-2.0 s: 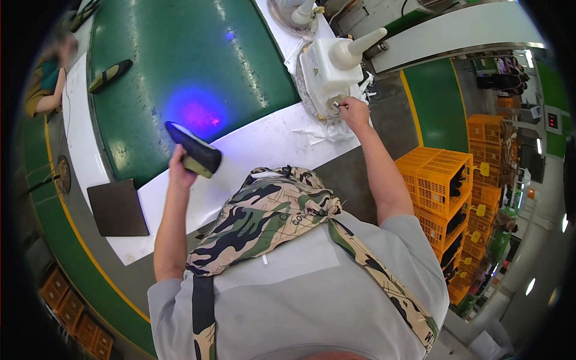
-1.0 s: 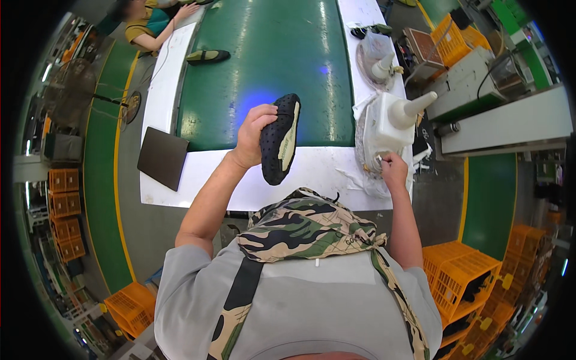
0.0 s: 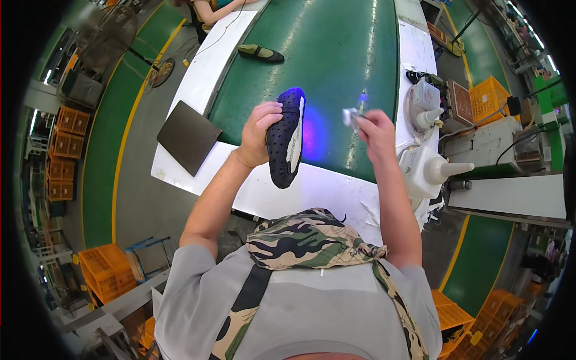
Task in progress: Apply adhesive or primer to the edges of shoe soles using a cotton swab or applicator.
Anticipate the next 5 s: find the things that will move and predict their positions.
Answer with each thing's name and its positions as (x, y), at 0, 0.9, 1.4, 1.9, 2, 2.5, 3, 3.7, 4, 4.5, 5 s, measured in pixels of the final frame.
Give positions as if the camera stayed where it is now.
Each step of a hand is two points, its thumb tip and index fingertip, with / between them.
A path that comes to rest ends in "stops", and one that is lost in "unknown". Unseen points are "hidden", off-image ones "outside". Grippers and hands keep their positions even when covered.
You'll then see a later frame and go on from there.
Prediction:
olive and black shoe: (285, 138) (298, 126) (304, 123) (312, 117) (313, 118) (309, 133) (308, 136) (308, 161) (310, 175) (298, 200) (255, 202)
metal clip applicator with white pad: (352, 117) (317, 106) (322, 108) (328, 95) (329, 91) (331, 85) (327, 95) (326, 143) (345, 218) (342, 245) (347, 193)
left hand: (291, 133)/(282, 116) (303, 125)/(296, 105) (308, 124)/(301, 103) (315, 138)/(316, 106) (316, 146)/(321, 109) (303, 151)/(322, 125) (298, 130)/(321, 124) (297, 144)/(318, 141) (294, 163)/(315, 157) (282, 189)/(300, 180) (234, 195)/(245, 188)
right hand: (361, 120)/(364, 120) (322, 111)/(327, 107) (327, 111)/(332, 107) (335, 95)/(342, 92) (337, 91)/(343, 88) (342, 89)/(347, 87) (337, 96)/(340, 93) (337, 139)/(341, 136) (348, 202)/(351, 195) (341, 221)/(342, 213) (345, 187)/(348, 183)

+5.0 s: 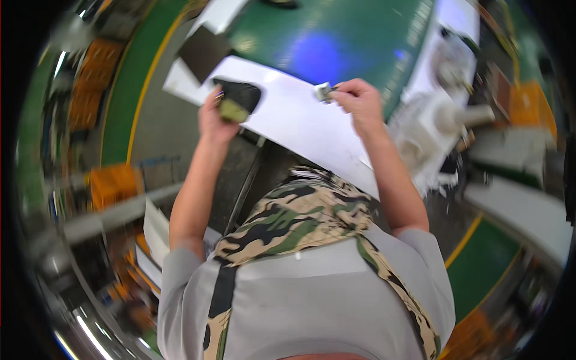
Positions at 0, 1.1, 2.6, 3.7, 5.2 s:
olive and black shoe: (237, 99) (301, 97) (293, 138) (277, 138) (240, 127)
metal clip applicator with white pad: (324, 91) hidden (424, 162) (424, 162) hidden
white cloth rag: hidden (376, 163) (321, 158) (301, 150) (270, 141)
left hand: (217, 87)/(230, 84) (289, 85)/(295, 88) (284, 121)/(299, 126) (263, 122)/(282, 123) (218, 126)/(239, 109)
right hand: (332, 95)/(337, 92) (377, 179)/(384, 179) (323, 138)/(328, 139) (308, 152)/(303, 138) (257, 135)/(259, 123)

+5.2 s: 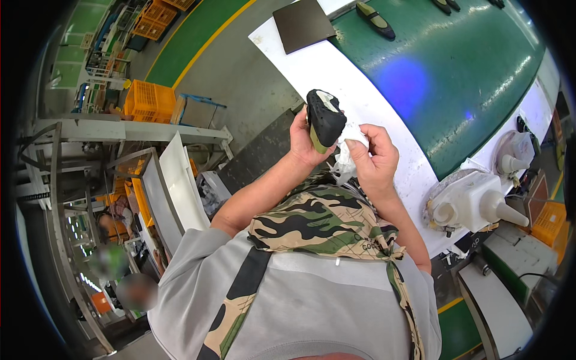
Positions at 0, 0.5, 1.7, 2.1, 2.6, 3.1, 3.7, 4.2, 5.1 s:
olive and black shoe: (325, 119) (320, 119) (272, 119) (270, 122) (276, 127) (197, 159) (178, 251) hidden hidden
white cloth rag: (349, 148) (357, 152) (321, 151) (322, 148) (310, 144) (301, 156) (391, 191) (396, 208) (396, 208)
left hand: (306, 107)/(332, 102) (299, 110)/(319, 101) (285, 134)/(271, 114) (283, 141)/(272, 119) (292, 146)/(280, 124) (189, 158)/(187, 154) (171, 237)/(170, 237) (264, 122)/(260, 105) (342, 52)/(348, 35)
right hand: (350, 141)/(356, 131) (356, 145)/(362, 140) (345, 121)/(345, 116) (344, 122)/(344, 116) (338, 123)/(339, 117) (341, 119)/(336, 114) (405, 188)/(407, 183) (418, 227)/(424, 225) (448, 239)/(447, 242)

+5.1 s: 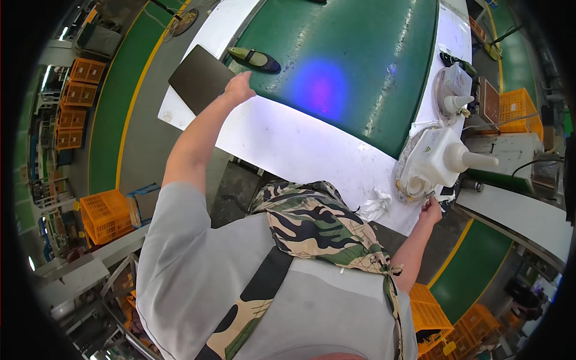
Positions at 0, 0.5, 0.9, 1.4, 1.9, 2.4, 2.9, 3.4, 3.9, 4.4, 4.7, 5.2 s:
olive and black shoe: (255, 60) (262, 63) (264, 63) (316, 64) (332, 120) (336, 123) (335, 117) (344, 110) (340, 118) (331, 114) (332, 118) (327, 121)
metal clip applicator with white pad: (433, 194) (435, 213) (441, 191) (414, 134) (380, 98) (371, 98) (360, 101) (369, 104) (377, 77) (352, 108) (369, 77) (344, 149)
left hand: (253, 92)/(250, 72) (249, 66)/(259, 57) (250, 62)/(257, 54) (319, 84)/(319, 62) (336, 119)/(339, 91) (337, 118)/(340, 93) (336, 115)/(339, 87) (343, 123)/(352, 90) (332, 140)/(347, 116) (329, 103)/(343, 101) (333, 103)/(345, 104) (328, 99)/(339, 107)
right hand: (432, 195)/(432, 198) (436, 217)/(438, 219) (439, 202)/(441, 206) (416, 144)/(420, 147) (383, 101)/(390, 103) (373, 102)/(379, 102) (366, 106)/(373, 103) (375, 105)/(381, 104) (383, 83)/(389, 84) (361, 107)/(368, 104) (374, 85)/(380, 86) (350, 145)/(358, 142)

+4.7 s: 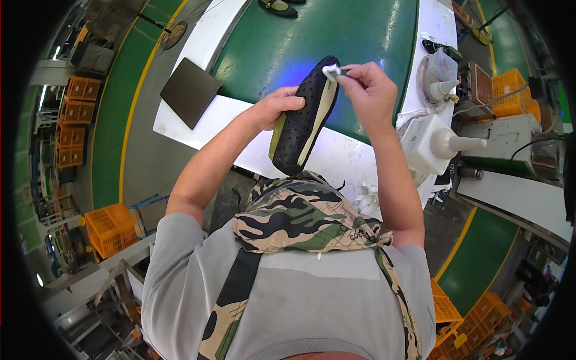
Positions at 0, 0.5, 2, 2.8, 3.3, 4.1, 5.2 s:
olive and black shoe: (304, 116) (301, 119) (248, 164) (155, 317) hidden hidden hidden
metal clip applicator with white pad: (333, 71) (310, 143) (256, 157) (272, 120) (332, 126) (406, 168) (408, 167)
white cloth rag: (367, 197) (367, 197) (367, 197) (367, 197) (367, 197) (367, 197) (381, 183)
left hand: (302, 101)/(318, 101) (300, 98)/(314, 104) (235, 149)/(255, 143) (142, 334)/(146, 331) (125, 282)/(122, 287) (278, 167)/(272, 155) (368, 173)/(372, 167)
right hand: (342, 78)/(348, 78) (323, 140)/(330, 136) (265, 152)/(266, 147) (267, 120)/(273, 117) (341, 124)/(347, 122) (409, 171)/(411, 172) (409, 171)/(411, 172)

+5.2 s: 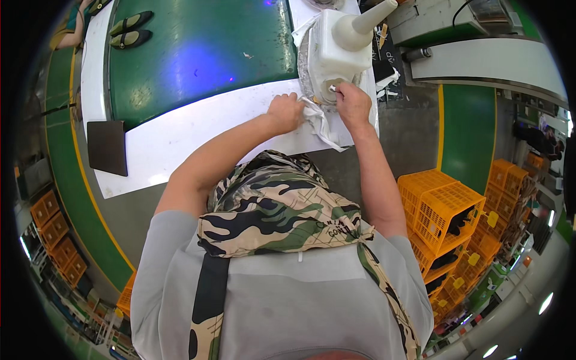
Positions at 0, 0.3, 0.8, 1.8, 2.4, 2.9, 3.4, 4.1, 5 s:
olive and black shoe: (131, 40) (131, 40) (131, 40) (131, 40) (131, 40) (126, 53) (134, 55) (153, 86) (172, 102)
metal clip applicator with white pad: (334, 88) (332, 89) (335, 90) (335, 92) (362, 115) (369, 118) (368, 116) (354, 107) (271, 49)
left hand: (297, 117)/(299, 109) (305, 145)/(319, 128) (292, 140)/(305, 125) (198, 126)/(196, 113) (166, 85)/(158, 78) (132, 63)/(128, 46) (134, 57)/(134, 52) (144, 84)/(157, 78) (186, 92)/(165, 70)
right hand: (338, 92)/(340, 92) (338, 92)/(339, 91) (340, 94)/(339, 93) (341, 96)/(341, 94) (361, 108)/(365, 107) (365, 110)/(371, 108) (367, 109)/(372, 108) (356, 107)/(361, 108) (283, 54)/(292, 53)

